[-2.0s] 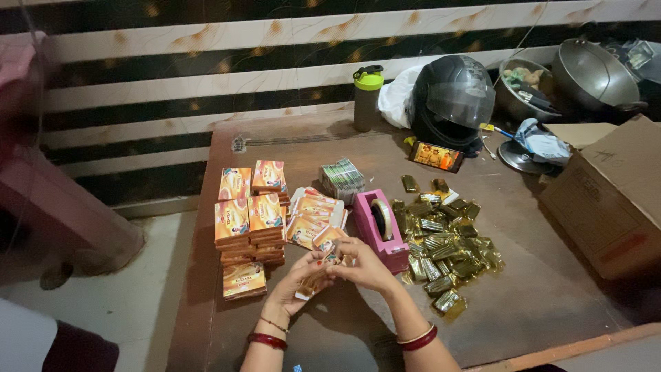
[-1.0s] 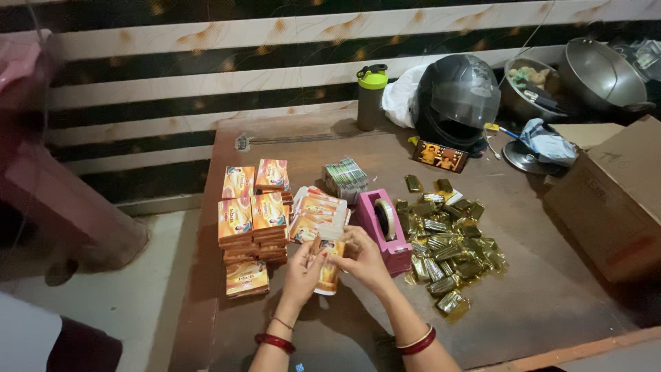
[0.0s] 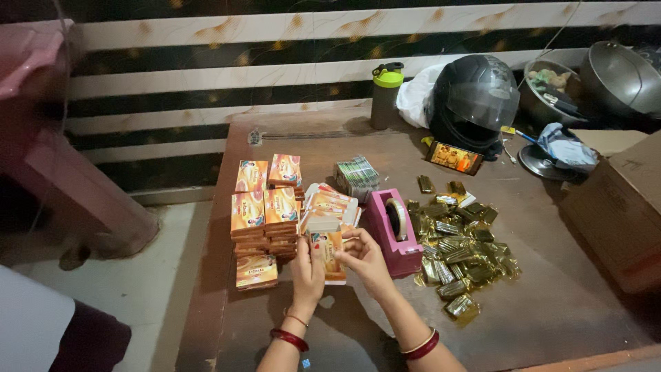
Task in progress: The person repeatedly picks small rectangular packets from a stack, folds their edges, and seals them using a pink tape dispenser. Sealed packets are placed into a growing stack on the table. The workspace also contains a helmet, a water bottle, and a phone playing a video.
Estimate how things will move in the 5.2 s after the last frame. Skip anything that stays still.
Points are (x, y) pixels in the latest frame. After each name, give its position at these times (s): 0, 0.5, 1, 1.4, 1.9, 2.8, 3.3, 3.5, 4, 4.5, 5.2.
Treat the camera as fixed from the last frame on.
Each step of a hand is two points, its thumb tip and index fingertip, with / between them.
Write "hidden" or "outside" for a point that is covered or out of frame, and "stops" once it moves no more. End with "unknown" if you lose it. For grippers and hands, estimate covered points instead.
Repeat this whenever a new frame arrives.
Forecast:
small orange printed carton: (328, 255) (333, 256) (339, 261) (338, 279) (339, 282) (338, 260) (331, 258) (331, 257) (339, 273) (339, 276) (341, 278)
left hand: (316, 243)/(317, 242) (323, 247)/(321, 237) (330, 253)/(323, 236) (333, 254)/(324, 256) (331, 248)/(338, 255) (350, 269)/(326, 234) (338, 268)/(315, 235) (341, 259)/(322, 240) (330, 251)/(327, 247) stops
right hand: (337, 253)/(343, 239) (341, 248)/(345, 233) (346, 251)/(349, 230) (345, 262)/(350, 257) (349, 257)/(348, 254) (348, 246)/(345, 239) (338, 254)/(334, 245) (336, 257)/(330, 243) (385, 232)/(385, 227) (410, 241)/(407, 245) (407, 268)/(407, 271)

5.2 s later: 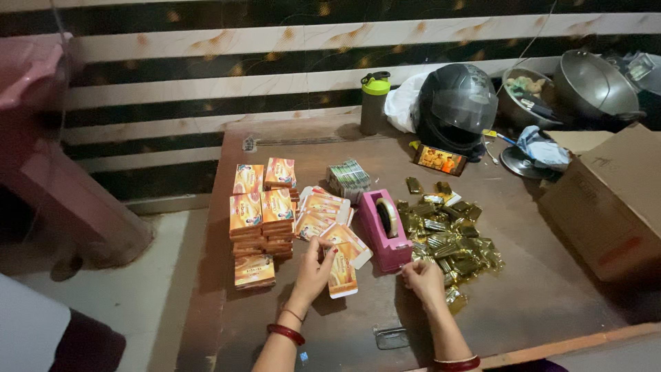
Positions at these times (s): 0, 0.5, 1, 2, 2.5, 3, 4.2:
small orange printed carton: (341, 273) (342, 277) (342, 277) (349, 271) (347, 262) (343, 264) (356, 274)
left hand: (333, 249)/(330, 245) (331, 248)/(331, 249) (333, 247)/(333, 246) (362, 278)/(355, 269) (323, 254)/(330, 231) (351, 277)/(345, 248) (353, 282)/(357, 254)
right hand: (402, 264)/(402, 267) (369, 251)/(351, 250) (351, 251)/(344, 248) (357, 253)/(348, 243) (356, 255)/(352, 242) (361, 257)/(359, 250) (359, 273)/(366, 256)

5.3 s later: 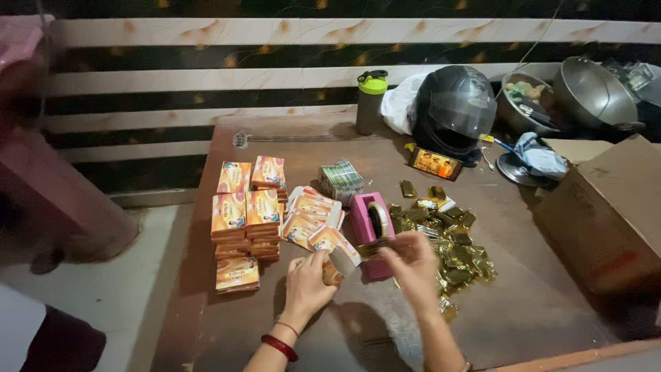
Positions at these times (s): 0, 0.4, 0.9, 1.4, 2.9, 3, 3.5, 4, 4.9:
small orange printed carton: (336, 268) (326, 263) (327, 265) (329, 270) (333, 288) (334, 270) (334, 268) stops
left hand: (336, 281)/(328, 253) (336, 276)/(309, 241) (344, 274)/(319, 245) (329, 261)/(322, 254) (335, 261)/(336, 264) (349, 274)/(329, 250) (338, 286)/(324, 248) (338, 282)/(333, 239) (337, 279)/(328, 243)
right hand: (384, 250)/(394, 239) (343, 259)/(348, 252) (339, 265)/(338, 258) (343, 262)/(346, 253) (343, 271)/(341, 266) (346, 264)/(344, 259) stops

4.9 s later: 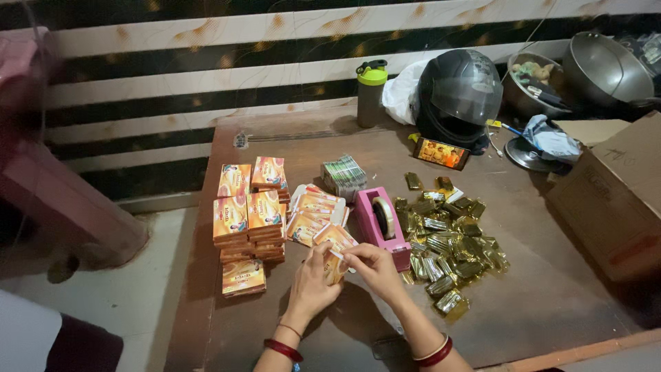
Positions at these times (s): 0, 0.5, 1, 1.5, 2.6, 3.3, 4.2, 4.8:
left hand: (338, 278)/(328, 243) (336, 273)/(317, 240) (335, 278)/(328, 248) (336, 282)/(334, 252) (331, 275)/(328, 246) (334, 264)/(328, 245) (331, 266)/(332, 257) (332, 267)/(334, 258)
right hand: (348, 258)/(343, 256) (342, 262)/(337, 249) (348, 259)/(343, 254) (350, 262)/(346, 258) (345, 263)/(340, 252) (346, 258)/(344, 243) (396, 242)/(395, 246) (400, 256)/(398, 259)

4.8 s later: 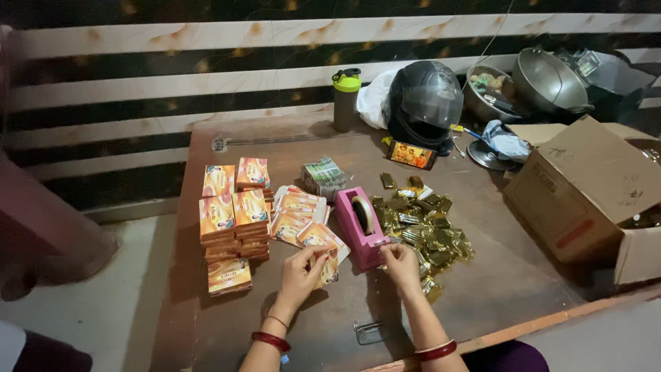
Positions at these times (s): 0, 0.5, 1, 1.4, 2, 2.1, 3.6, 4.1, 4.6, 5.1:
small orange printed carton: (325, 266) (322, 271) (324, 274) (327, 275) (334, 265) (329, 264) (325, 253) (323, 252) (328, 258) (330, 258)
left hand: (325, 257)/(326, 248) (315, 253)/(319, 251) (315, 252)/(319, 253) (324, 254)/(321, 251) (334, 267)/(330, 251) (326, 259)/(323, 243) (337, 271)/(311, 229) (326, 271)/(309, 230) (337, 285)/(323, 248) (338, 284)/(324, 240)
right hand: (383, 247)/(381, 250) (368, 259)/(357, 256) (336, 255)/(329, 254) (332, 253)/(331, 250) (344, 249)/(328, 250) (344, 246)/(327, 253) (331, 251)/(325, 248) (320, 262)/(325, 243) (324, 280)/(322, 238) (333, 269)/(325, 238)

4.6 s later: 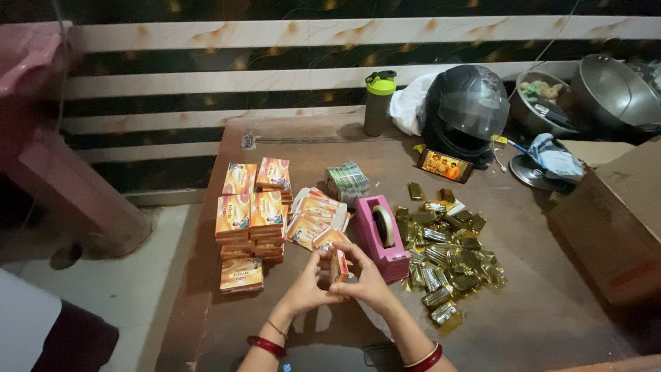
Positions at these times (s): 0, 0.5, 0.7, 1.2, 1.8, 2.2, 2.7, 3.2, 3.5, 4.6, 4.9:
left hand: (345, 297)/(335, 256) (346, 296)/(336, 248) (344, 286)/(338, 251) (346, 291)/(337, 254) (343, 294)/(336, 251) (335, 286)/(331, 240) (343, 281)/(331, 248) (347, 288)/(344, 252) (344, 285)/(344, 256) (327, 256)/(330, 257) (325, 255)/(329, 257)
right hand: (331, 291)/(334, 246) (341, 280)/(337, 246) (341, 281)/(338, 247) (340, 283)/(337, 249) (338, 287)/(336, 249) (345, 266)/(345, 240) (357, 250)/(359, 252) (356, 250)/(353, 256) (360, 249)/(353, 257) (367, 248)/(348, 258) (365, 248)/(346, 260)

